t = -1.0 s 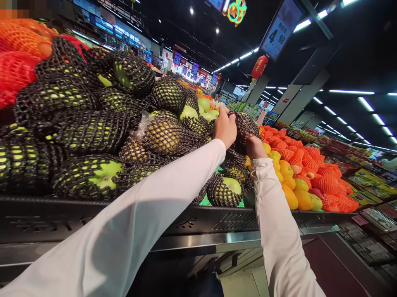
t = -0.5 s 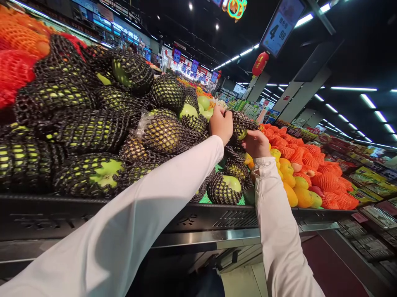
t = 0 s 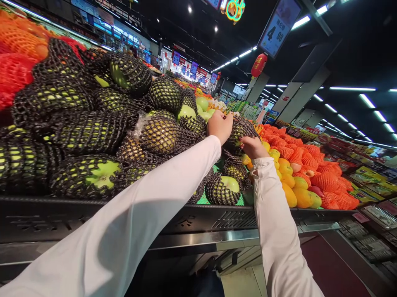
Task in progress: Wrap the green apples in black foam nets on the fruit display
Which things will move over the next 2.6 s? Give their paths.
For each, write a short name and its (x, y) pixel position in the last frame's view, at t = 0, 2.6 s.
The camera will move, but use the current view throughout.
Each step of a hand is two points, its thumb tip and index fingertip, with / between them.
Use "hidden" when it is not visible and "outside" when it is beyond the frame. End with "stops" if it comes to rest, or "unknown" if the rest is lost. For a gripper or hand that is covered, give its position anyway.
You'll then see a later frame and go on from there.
green fruit in black foam net: (241, 132) (249, 117)
left hand: (228, 115)/(224, 118) (257, 112)/(244, 100)

